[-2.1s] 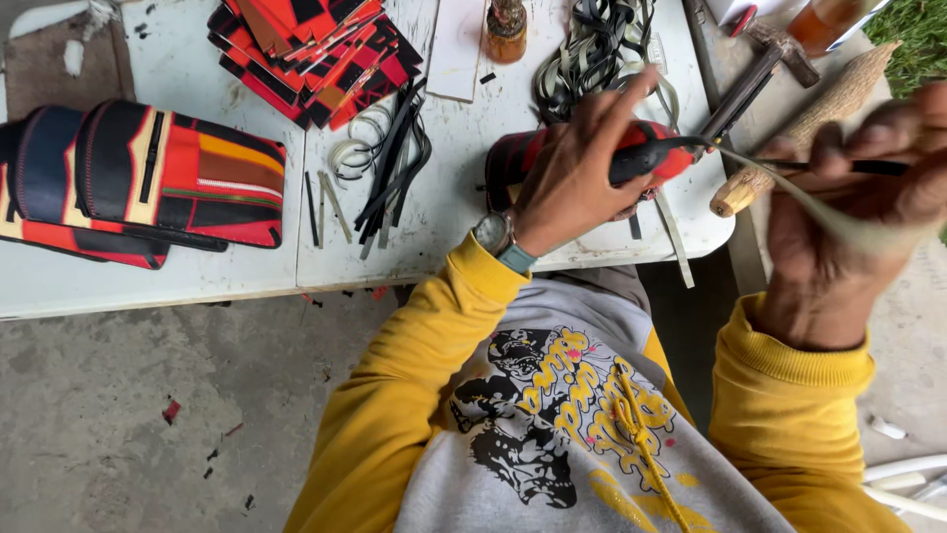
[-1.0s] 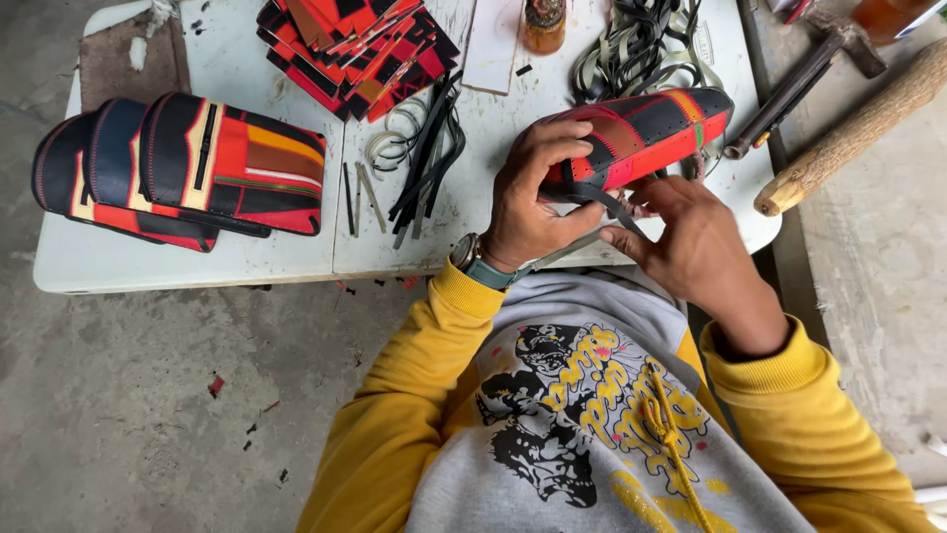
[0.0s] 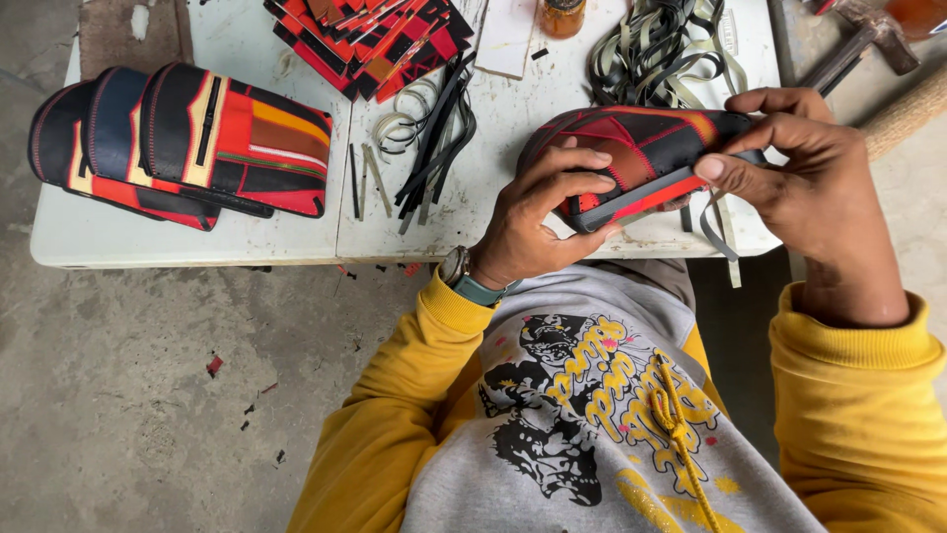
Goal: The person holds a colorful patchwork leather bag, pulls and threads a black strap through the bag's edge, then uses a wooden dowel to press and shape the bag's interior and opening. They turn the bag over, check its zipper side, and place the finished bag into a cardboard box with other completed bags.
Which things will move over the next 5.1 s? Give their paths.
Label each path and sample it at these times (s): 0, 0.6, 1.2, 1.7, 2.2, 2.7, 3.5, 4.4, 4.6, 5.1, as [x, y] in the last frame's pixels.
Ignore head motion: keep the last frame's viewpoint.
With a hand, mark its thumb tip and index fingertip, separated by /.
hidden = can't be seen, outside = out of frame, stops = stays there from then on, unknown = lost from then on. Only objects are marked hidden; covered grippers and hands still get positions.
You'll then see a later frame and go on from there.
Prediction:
colorful patchwork leather bag: [636, 160] [614, 157] [619, 168] [615, 166] [612, 123] [663, 96] [690, 88] [671, 80] [673, 89] [654, 90]
long black edging strip: [658, 185] [627, 195] [630, 205] [625, 202] [607, 161] [690, 109] [723, 102] [744, 88] [744, 94] [773, 85]
left hand: [614, 228]/[606, 187] [575, 222]/[571, 160] [581, 237]/[572, 174] [577, 232]/[572, 174] [592, 203]/[577, 121] [644, 135]/[640, 63] [662, 161]/[688, 43] [682, 122]/[685, 48] [676, 128]/[678, 41] [684, 128]/[689, 54]
right hand: [700, 169]/[715, 158] [656, 174]/[680, 164] [672, 188]/[691, 169] [656, 179]/[687, 166] [624, 151]/[650, 131] [670, 118]/[707, 103] [778, 79]/[801, 70] [707, 102]/[736, 91] [704, 99]/[735, 90] [824, 81]/[845, 69]

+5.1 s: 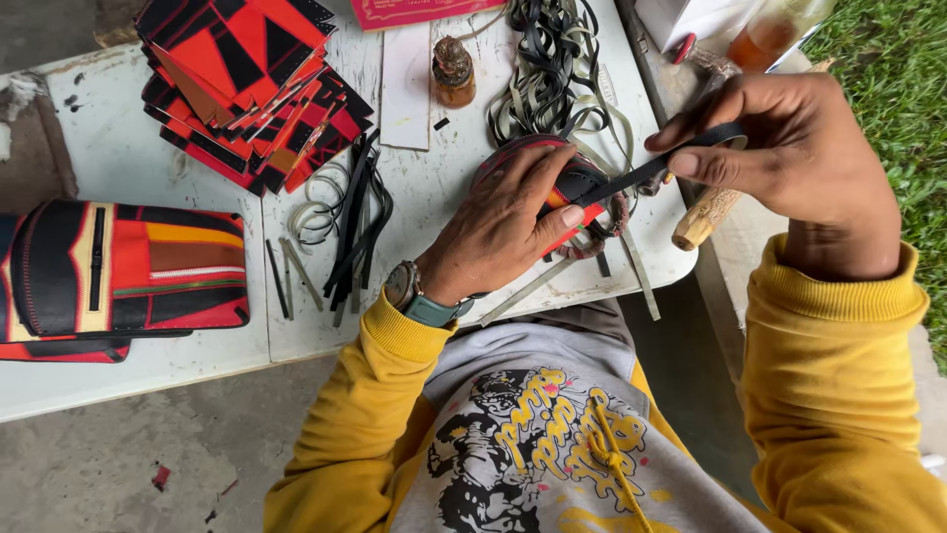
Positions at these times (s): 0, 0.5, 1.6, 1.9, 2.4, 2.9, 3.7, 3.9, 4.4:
colorful patchwork leather bag: [545, 181] [530, 191] [479, 243] [478, 240] [479, 239] [476, 242] [475, 240] [465, 245] [447, 262]
long black edging strip: [644, 170] [594, 180] [506, 273] [523, 295] [507, 273] [496, 276] [491, 283] [478, 287] [453, 313]
left hand: [578, 214]/[569, 145] [553, 232]/[551, 167] [485, 321]/[451, 296] [480, 322]/[447, 295] [485, 323]/[451, 297] [486, 327]/[452, 300] [484, 324]/[448, 297] [470, 331]/[435, 305] [432, 308]/[396, 259]
right hand: [684, 165]/[698, 154] [611, 162]/[624, 153] [532, 254]/[543, 237] [557, 291]/[568, 270] [527, 249]/[540, 231] [511, 250]/[527, 239] [494, 251]/[513, 241] [482, 260]/[503, 246] [451, 289]/[475, 282]

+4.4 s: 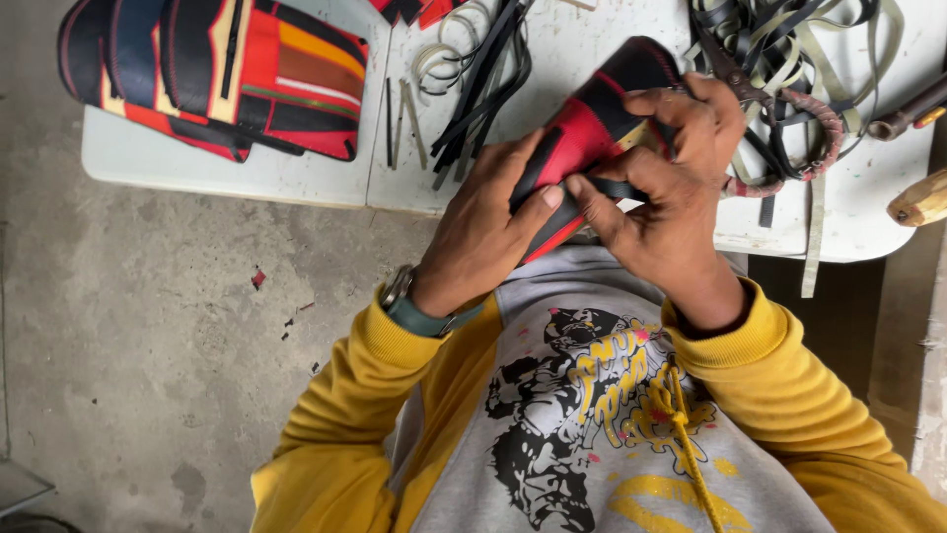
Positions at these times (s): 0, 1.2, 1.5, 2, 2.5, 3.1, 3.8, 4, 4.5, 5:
colorful patchwork leather bag: [584, 145] [609, 181] [630, 164] [636, 178] [651, 197] [658, 195] [649, 193] [646, 198] [628, 201] [592, 262]
long black edging strip: [570, 207] [605, 216] [687, 180] [665, 188] [676, 207] [677, 210] [662, 212] [647, 225] [620, 214] [597, 284]
left hand: [548, 195]/[526, 126] [572, 227]/[555, 149] [623, 206]/[590, 114] [615, 199]/[594, 138] [624, 227]/[605, 155] [627, 229]/[608, 156] [624, 231]/[607, 160] [622, 233]/[610, 160] [596, 229]/[585, 152] [625, 205]/[633, 147]
right hand: [576, 180]/[608, 180] [656, 173]/[686, 177] [651, 173]/[676, 172] [674, 189]/[690, 176] [748, 185]/[767, 181] [746, 187]/[767, 182] [698, 205]/[726, 108] [651, 225]/[697, 105] [646, 209]/[665, 88] [632, 236]/[609, 137]

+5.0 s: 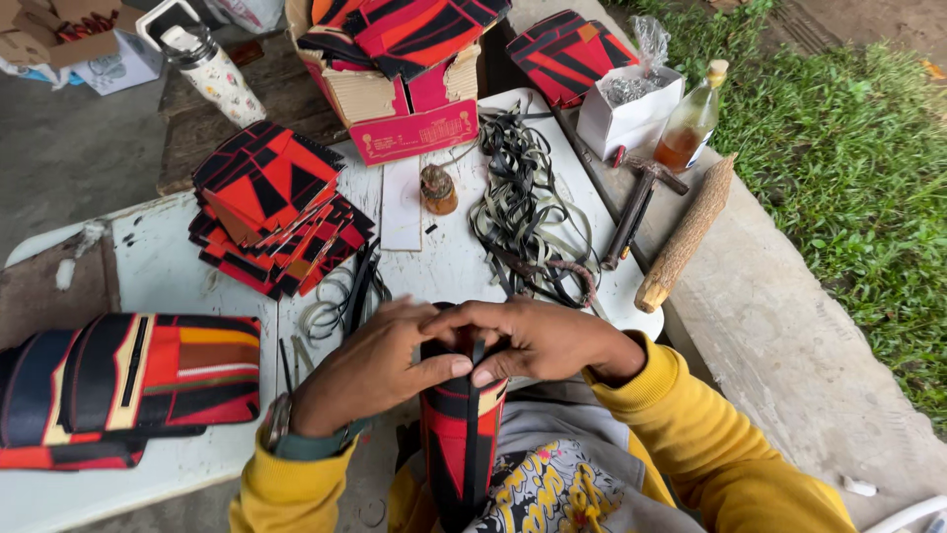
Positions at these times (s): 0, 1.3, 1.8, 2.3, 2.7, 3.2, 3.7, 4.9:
colorful patchwork leather bag: [462, 415] [453, 320] [429, 341] [454, 357] [471, 337] [466, 307] [471, 275] [495, 260]
long black edging strip: [472, 429] [453, 323] [434, 341] [474, 375] [483, 351] [476, 324] hidden [494, 257]
scissors with wrapped handles: [540, 275] [540, 275] [540, 275] [538, 272] [567, 267] [596, 258] [476, 308] [500, 382]
left hand: [464, 367]/[457, 330] [393, 281]/[382, 311] [361, 337]/[383, 347] [375, 363]/[400, 355] [384, 338]/[400, 344] [430, 332]/[422, 319] [445, 317]/[454, 312] [399, 290]/[404, 299]
right hand: [479, 386]/[435, 330] [655, 284]/[671, 252] [572, 296]/[573, 283] [552, 302]/[540, 261] [570, 305]/[559, 237] [562, 306]/[572, 266] [470, 342]/[483, 297] [525, 402]/[492, 406]

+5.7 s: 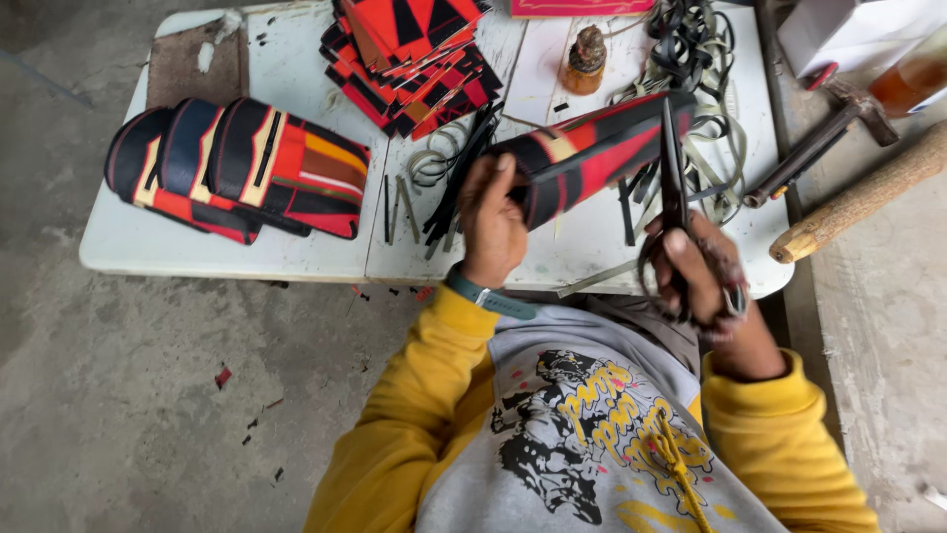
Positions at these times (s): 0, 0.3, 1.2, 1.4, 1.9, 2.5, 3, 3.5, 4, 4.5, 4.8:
colorful patchwork leather bag: [592, 155] [543, 164] [699, 189] [844, 199] [889, 290] [916, 318] [881, 352] outside [939, 302] stops
long black edging strip: [592, 151] [530, 170] [773, 246] [858, 303] [910, 288] [924, 315] [943, 392] outside outside outside outside
scissors with wrapped handles: [678, 225] [651, 159] [615, 190] [608, 195] stops
left hand: [507, 160]/[508, 161] [520, 202]/[513, 180] [672, 290]/[683, 274] [725, 325]/[740, 297] [829, 351]/[849, 334] [817, 365]/[829, 352] outside outside outside outside outside
right hand: [674, 237]/[654, 235] [642, 185]/[660, 156] [866, 177]/[820, 141] outside outside outside outside [902, 410]/[915, 401] [901, 256]/[940, 228] outside outside

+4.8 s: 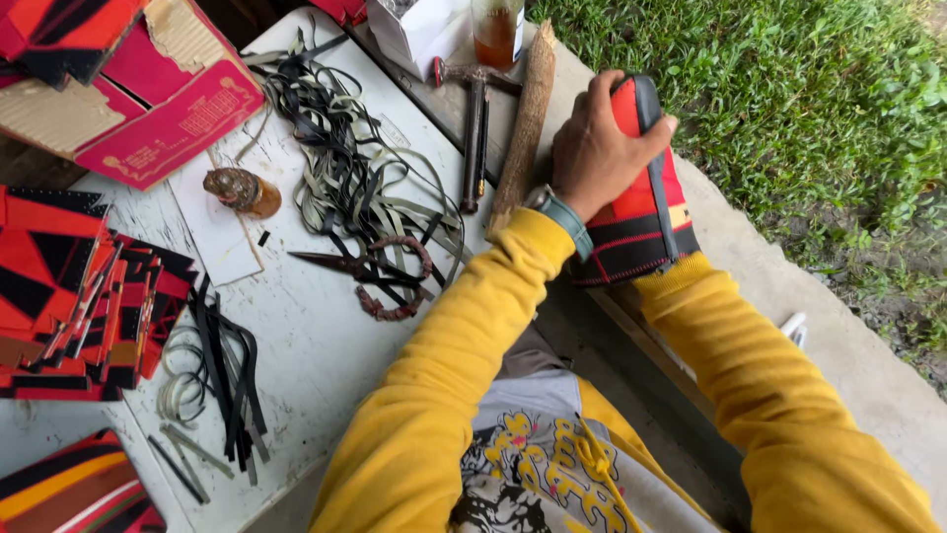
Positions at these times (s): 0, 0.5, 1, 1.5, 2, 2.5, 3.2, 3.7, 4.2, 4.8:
colorful patchwork leather bag: [633, 185] [619, 192] [613, 203] [626, 180] [602, 170] [649, 131] [621, 167] [624, 176] [611, 192] [647, 194]
long black edging strip: [656, 175] [631, 186] [624, 202] [665, 171] [609, 156] [623, 157] [639, 158] [642, 171] [621, 187] [658, 180]
left hand: [672, 123]/[613, 71] [643, 128]/[601, 79] [640, 135]/[606, 101] [612, 113]/[609, 103] [511, 91]/[539, 92] [447, 91]/[475, 90] [637, 104]/[584, 46] [654, 114]/[613, 51] [627, 119]/[594, 87] [562, 141]/[547, 107]
right hand: [639, 123]/[601, 100] [606, 186]/[581, 151] [601, 315]/[596, 283] [568, 160]/[575, 116] [560, 134]/[569, 76] [657, 58]/[615, 9] [648, 101]/[582, 62] [576, 164]/[564, 125] [595, 299]/[597, 257] [597, 190]/[602, 136]

